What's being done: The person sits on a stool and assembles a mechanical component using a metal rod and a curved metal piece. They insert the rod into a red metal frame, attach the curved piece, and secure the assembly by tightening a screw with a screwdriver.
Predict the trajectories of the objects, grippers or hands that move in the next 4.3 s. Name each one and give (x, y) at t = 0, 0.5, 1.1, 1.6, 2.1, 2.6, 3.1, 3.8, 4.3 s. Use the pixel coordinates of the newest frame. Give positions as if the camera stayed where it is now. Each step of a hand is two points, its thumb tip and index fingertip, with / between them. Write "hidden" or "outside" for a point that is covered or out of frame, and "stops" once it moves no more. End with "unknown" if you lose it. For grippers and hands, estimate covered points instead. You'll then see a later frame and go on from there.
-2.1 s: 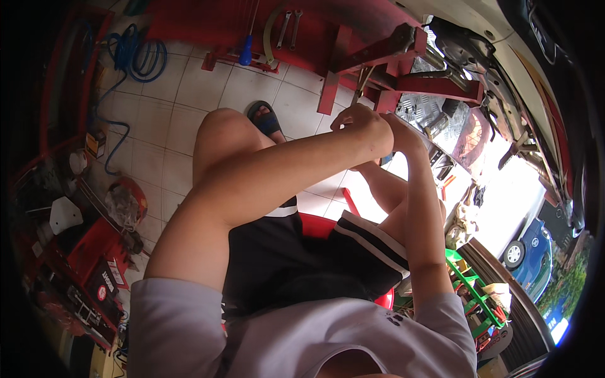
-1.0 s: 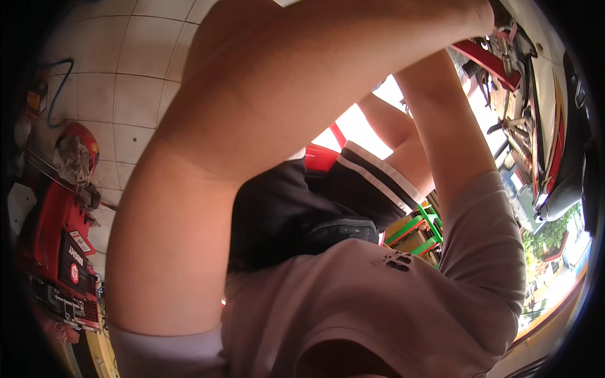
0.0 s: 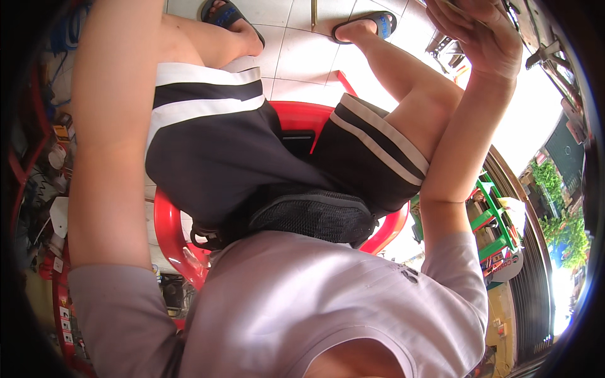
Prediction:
curved brass-coloured flat metal bar: hidden hidden (381, 1) outside outside outside outside outside outside
right hand: outside/(476, 23) outside (385, 13)/outside (438, 15)/outside outside outside outside outside outside

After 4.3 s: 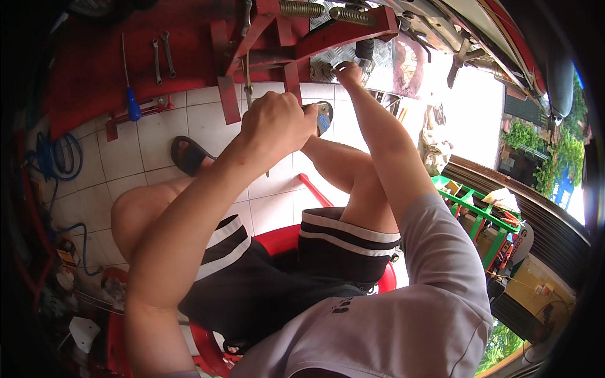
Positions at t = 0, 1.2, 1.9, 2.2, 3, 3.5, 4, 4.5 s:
curved brass-coloured flat metal bar: (274, 123) (249, 119) (249, 117) (250, 110) (248, 113) (251, 115) (251, 114) (243, 119)
small metal bolt: hidden hidden (294, 71) (299, 63) (295, 70) (316, 47) (321, 46) (321, 49)
left hand: (314, 109)/(281, 122) (296, 76)/(297, 82) (299, 72)/(294, 73) (299, 66)/(294, 69) (292, 67)/(290, 70) (287, 56)/(297, 39) (291, 59)/(300, 49) (291, 59)/(300, 50)
right hand: (333, 69)/(335, 68) (310, 89)/(314, 79) (307, 80)/(309, 68) (323, 66)/(325, 55) (308, 70)/(306, 62) (326, 57)/(322, 50) (333, 54)/(328, 46) (332, 54)/(328, 48)

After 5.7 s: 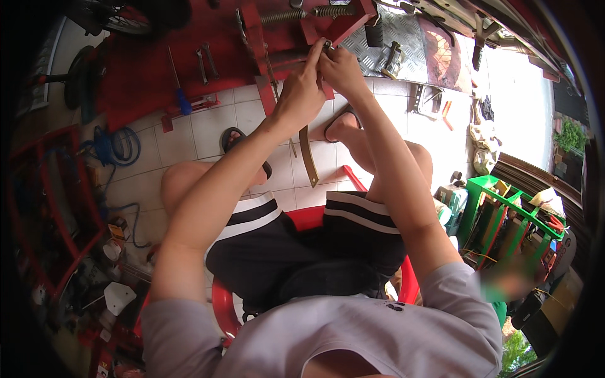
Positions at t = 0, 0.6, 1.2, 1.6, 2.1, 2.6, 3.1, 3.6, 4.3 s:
curved brass-coloured flat metal bar: (303, 128) (287, 105) (295, 107) (299, 113) (303, 111) (311, 94) (302, 111) (300, 107) (332, 103)
small metal bolt: (327, 47) (309, 48) (300, 52) (302, 54) (307, 55) hidden hidden hidden hidden
left hand: (320, 76)/(321, 42) (302, 71)/(296, 50) (298, 71)/(293, 52) (299, 78)/(290, 56) (305, 74)/(295, 57) (313, 66)/(309, 58) (307, 74)/(298, 59) (309, 71)/(307, 59) (333, 76)/(328, 62)
right hand: (318, 51)/(319, 61) (351, 23)/(348, 12) (334, 38)/(352, 7) (334, 37)/(351, 8) (335, 37)/(351, 7) (334, 36)/(353, 7) (331, 37)/(351, 5) (338, 38)/(345, 5) (361, 84)/(359, 89)

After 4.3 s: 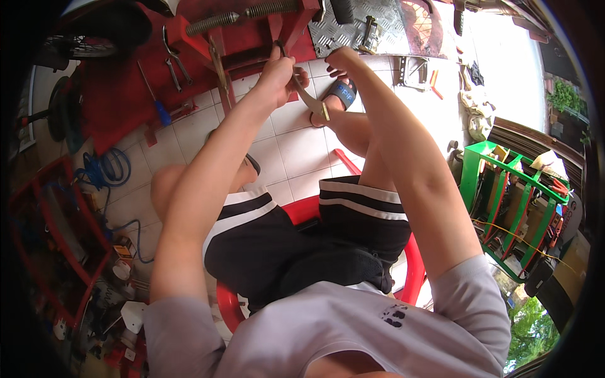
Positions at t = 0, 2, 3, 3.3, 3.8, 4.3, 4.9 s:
curved brass-coloured flat metal bar: (299, 88) (278, 90) stops
left hand: (294, 60)/(287, 46) (274, 60)/(274, 50) stops
right hand: (328, 61)/(327, 66) (277, 34)/(274, 37) (278, 35)/(274, 34) (277, 38)/(272, 36) (277, 37)/(273, 35) (276, 37)/(275, 40) (281, 17)/(277, 45)

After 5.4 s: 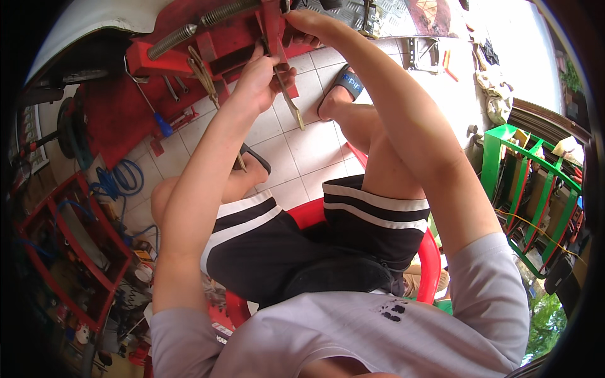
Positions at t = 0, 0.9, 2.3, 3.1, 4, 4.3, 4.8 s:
curved brass-coloured flat metal bar: (283, 87) (293, 92) (275, 65) (275, 84) (295, 100) (299, 93) (294, 101)
left hand: (278, 54)/(280, 42) (284, 58)/(271, 41) (313, 72)/(296, 75) (266, 39)/(268, 36) (270, 43)/(265, 43) (269, 42)/(269, 46) (276, 54)/(268, 48)
right hand: (278, 12)/(279, 37) (279, 31)/(288, 37) (279, 27)/(290, 35) (283, 32)/(281, 36) (284, 35)/(278, 32) (289, 22)/(283, 24) (288, 20)/(282, 28)

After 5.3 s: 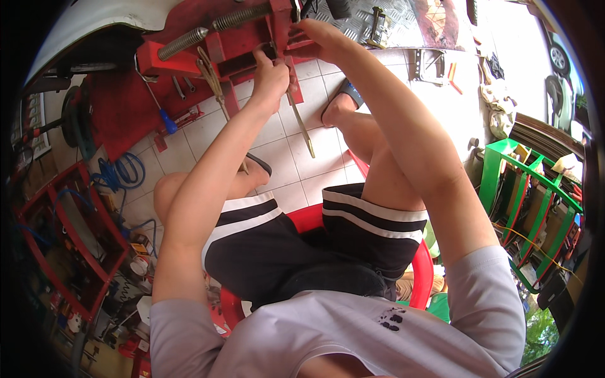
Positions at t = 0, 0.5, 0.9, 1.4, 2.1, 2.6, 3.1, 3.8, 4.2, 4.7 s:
curved brass-coloured flat metal bar: (293, 106) (291, 104) (291, 104) (291, 104) (293, 100) (293, 99) (294, 98) (292, 106) (281, 91) (278, 112)
left hand: (282, 59)/(275, 51) (281, 59)/(274, 51) (280, 59)/(274, 50) (281, 60)/(275, 52) (283, 57)/(276, 50) (281, 61)/(274, 51) (282, 58)/(275, 49) (274, 60)/(266, 50) (261, 62)/(253, 54) (272, 58)/(260, 48)
right hand: (291, 25)/(285, 32) (287, 27)/(283, 35) (287, 26)/(283, 36) (286, 35)/(283, 32) (288, 38)/(284, 33) (288, 37)/(285, 35) (289, 35)/(285, 37) (299, 36)/(294, 33) stops

